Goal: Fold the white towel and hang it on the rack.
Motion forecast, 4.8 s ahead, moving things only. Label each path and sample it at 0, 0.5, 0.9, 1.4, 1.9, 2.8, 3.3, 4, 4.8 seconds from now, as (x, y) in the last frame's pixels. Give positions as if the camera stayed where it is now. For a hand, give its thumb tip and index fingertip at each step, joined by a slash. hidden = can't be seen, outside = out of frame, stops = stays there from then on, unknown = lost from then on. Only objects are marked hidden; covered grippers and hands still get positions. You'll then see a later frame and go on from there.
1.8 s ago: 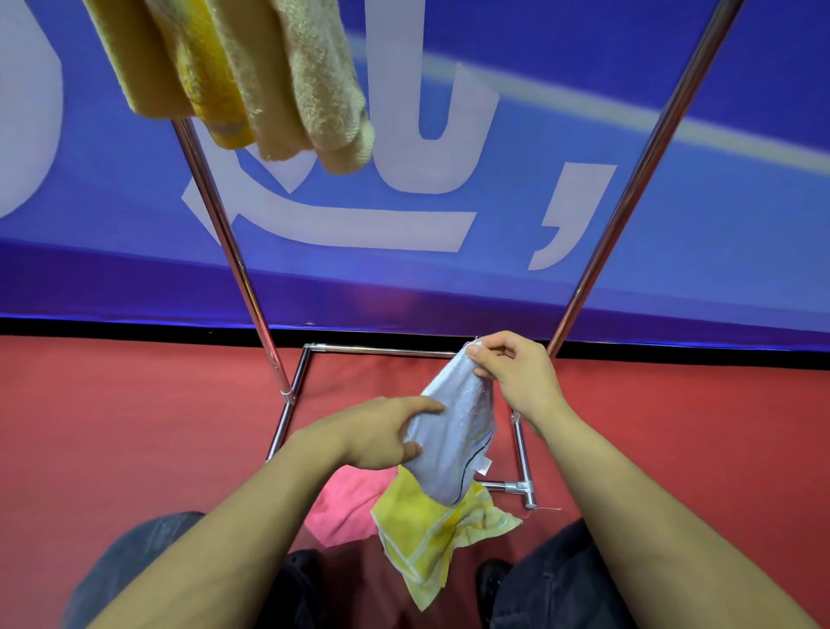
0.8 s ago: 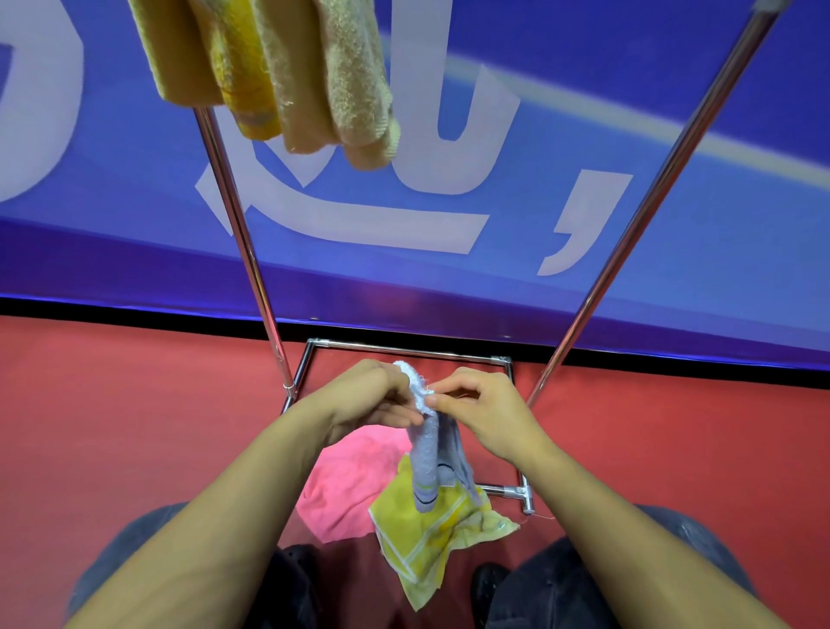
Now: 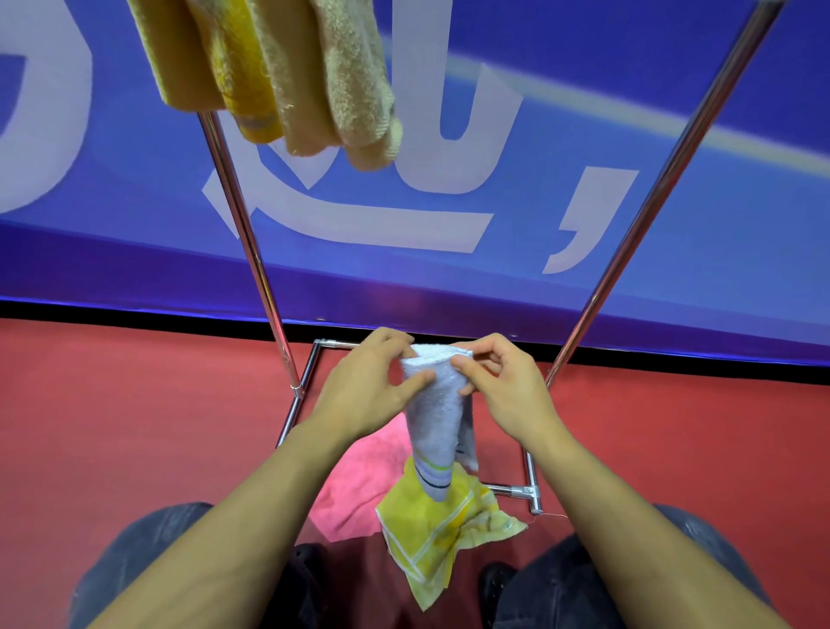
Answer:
white striped towel: (437, 418) (431, 408) (438, 413) (438, 405) (480, 278) (459, 345) (470, 405) (455, 402) (448, 414)
left hand: (432, 374)/(413, 366) (433, 357)/(416, 305) (447, 355)/(454, 334) (460, 327)/(465, 309) (541, 116)/(541, 115) (441, 223)/(434, 231) (424, 308)/(477, 345) (465, 380)/(471, 373) (454, 433)/(451, 420)
right hand: (456, 361)/(464, 359) (468, 340)/(469, 336) (460, 344)/(459, 326) (421, 386)/(430, 371) (436, 395)/(441, 381) (463, 368)/(476, 288) (485, 328)/(467, 287) (469, 335)/(461, 304) (452, 353)/(458, 355)

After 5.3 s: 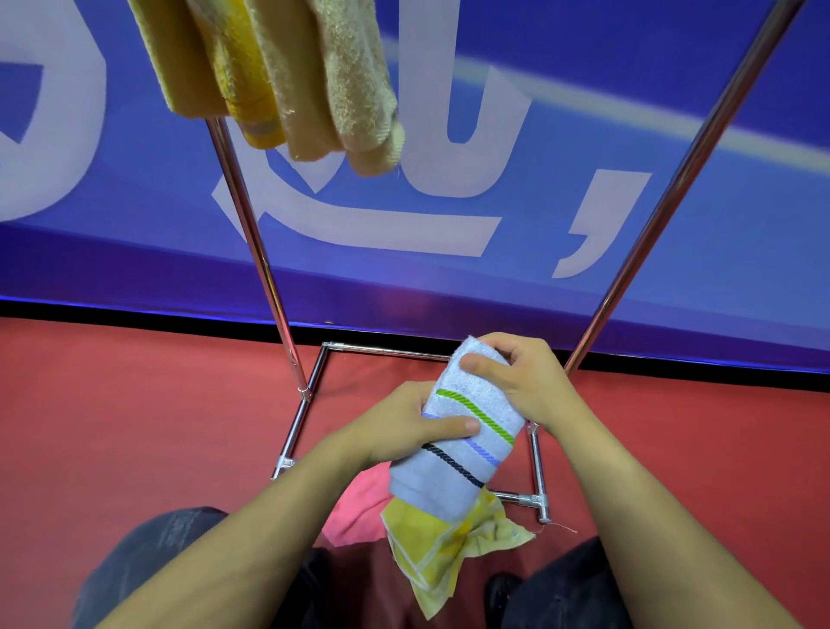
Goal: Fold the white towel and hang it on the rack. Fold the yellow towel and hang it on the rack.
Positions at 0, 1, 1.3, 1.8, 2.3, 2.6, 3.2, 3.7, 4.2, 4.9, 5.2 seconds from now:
white striped towel: (459, 418) (460, 313) (509, 21) outside outside outside hidden hidden hidden outside outside
yellow towel with leaf-patterned band: (432, 541) (432, 541) (432, 541) (432, 541) (432, 541) (432, 541) (432, 541) (425, 459) (428, 437) hidden hidden
left hand: (476, 418)/(478, 409) (425, 280)/(431, 324) (408, 87)/(428, 148) outside (368, 3)/outside (375, 115)/(398, 129) (398, 421)/(392, 408) (400, 442)/(395, 433) (407, 415)/(404, 405) (463, 411)/(465, 339) (484, 481)/(427, 362)
right hand: (461, 360)/(463, 358) (470, 292)/(475, 325) (544, 91)/(516, 73) outside outside (473, 68)/(459, 60) (442, 457)/(441, 437) (444, 493)/(453, 490) (460, 440)/(454, 432) (462, 191)/(455, 156) (526, 172)/(530, 132)

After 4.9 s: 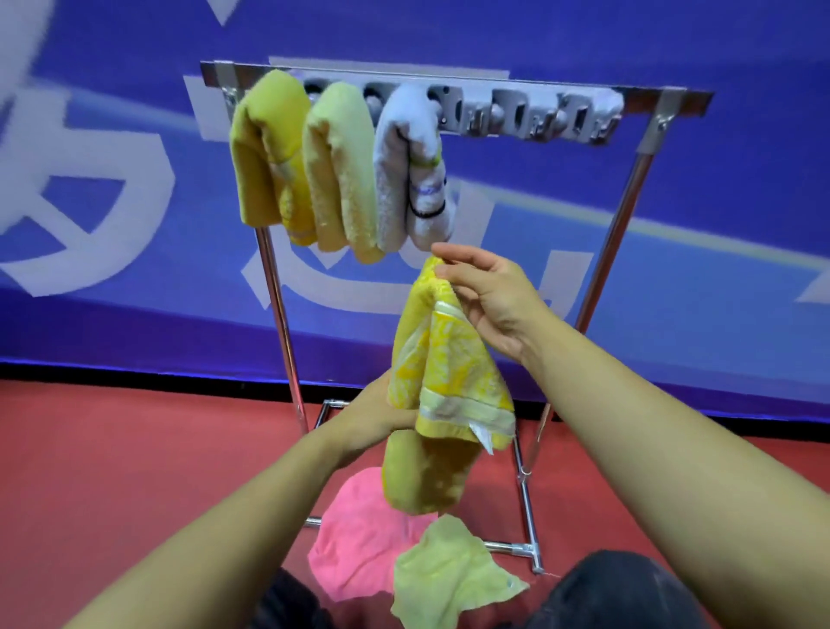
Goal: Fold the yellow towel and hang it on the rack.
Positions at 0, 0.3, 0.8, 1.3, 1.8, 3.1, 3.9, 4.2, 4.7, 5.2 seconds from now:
yellow towel with leaf-patterned band: (441, 386) (459, 373) (441, 335) (432, 340) (432, 385) (451, 372) (451, 355) (459, 354) (442, 370) (431, 363)
left hand: (445, 426)/(446, 376) (463, 482)/(420, 399) (495, 392)/(497, 390) (447, 327)/(446, 329) (421, 296)/(425, 307) (351, 318)/(354, 301) (337, 303)/(340, 291) (334, 300)/(340, 313) (332, 304)/(333, 303) (323, 295)/(317, 292)
right hand: (438, 277)/(433, 256) (478, 264)/(478, 241) (460, 245)/(469, 222) (430, 281)/(422, 271) (453, 323)/(415, 377) (531, 291)/(529, 299) (545, 279)/(554, 283) (550, 278)/(555, 287) (544, 295)/(540, 301) (541, 316)/(551, 318)

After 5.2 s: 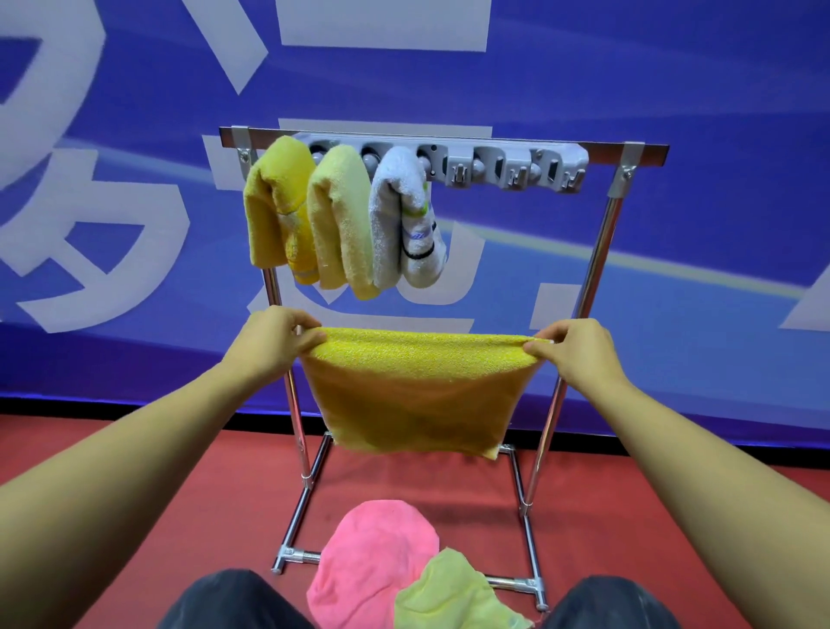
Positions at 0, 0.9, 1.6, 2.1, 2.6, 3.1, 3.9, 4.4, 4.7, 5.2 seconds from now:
yellow towel with leaf-patterned band: (418, 389) (409, 396) (416, 478) (427, 474) (419, 471) (435, 451) (437, 448) (441, 456) (427, 453) (430, 453)
left hand: (324, 328)/(318, 326) (299, 343)/(302, 347) (365, 416)/(367, 419) (423, 415)/(423, 416) (401, 395)/(430, 408) (389, 413)/(399, 401) (416, 466)/(420, 449) (406, 438)/(391, 434) (404, 423)/(392, 421) (412, 428)/(416, 420)
right hand: (526, 345)/(535, 348) (524, 355)/(521, 360) (470, 415)/(465, 417) (432, 412)/(431, 412) (423, 415)/(429, 408) (454, 396)/(451, 397) (460, 389)/(457, 391) (479, 397)/(477, 402) stops

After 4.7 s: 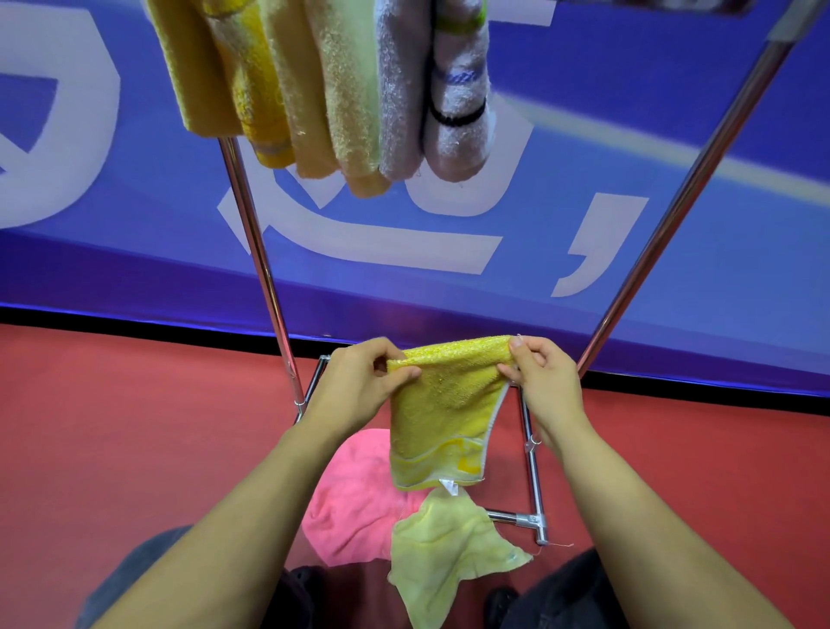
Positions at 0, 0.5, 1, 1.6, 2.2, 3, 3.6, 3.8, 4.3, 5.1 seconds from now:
yellow towel with leaf-patterned band: (444, 410) (447, 410) (469, 445) (421, 447) (421, 444) (434, 436) (431, 425) (434, 425) (457, 354) (491, 326)
left hand: (415, 371)/(400, 368) (426, 381)/(433, 371) (429, 441)/(452, 405) (421, 410)/(420, 397) (395, 398)/(414, 396) (433, 381)/(413, 373) (444, 360)/(453, 348) (451, 354)/(459, 343) (484, 249)/(492, 250) (545, 209)/(542, 221)
right hand: (515, 338)/(509, 343) (518, 338)/(511, 339) (493, 356)/(488, 362) (438, 398)/(436, 396) (425, 412)/(425, 395) (458, 365)/(460, 364) (459, 344)/(454, 338) (440, 392)/(446, 335) (436, 381)/(438, 368) (448, 383)/(456, 359)

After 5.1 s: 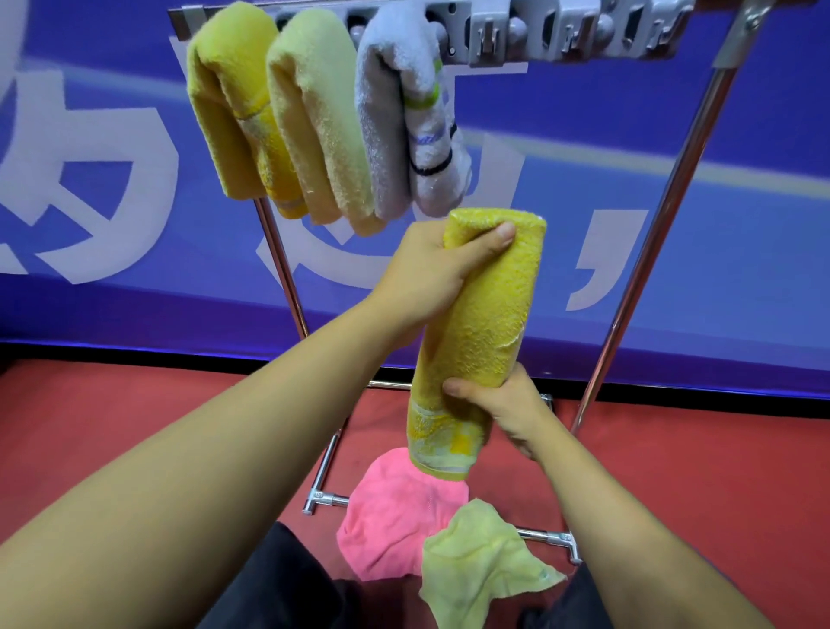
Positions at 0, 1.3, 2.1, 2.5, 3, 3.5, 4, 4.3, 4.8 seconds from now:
yellow towel with leaf-patterned band: (473, 337) (467, 425) (452, 437) (447, 426) (442, 463) (466, 431) (444, 378) (451, 373) (529, 201)
left hand: (503, 235)/(506, 245) (426, 345)/(470, 366) (466, 406)/(472, 397) (457, 401)/(460, 392) (462, 450)/(467, 430) (461, 473)/(469, 427) (462, 432)/(462, 370) (452, 366)/(458, 351) (465, 217)/(481, 253)
right hand: (443, 390)/(451, 369) (467, 366)/(462, 319) (445, 374)/(449, 338) (465, 353)/(462, 339) (440, 402)/(452, 406) (466, 371)/(472, 363) (445, 375)/(439, 370) (461, 363)/(454, 373) (573, 214)/(559, 206)

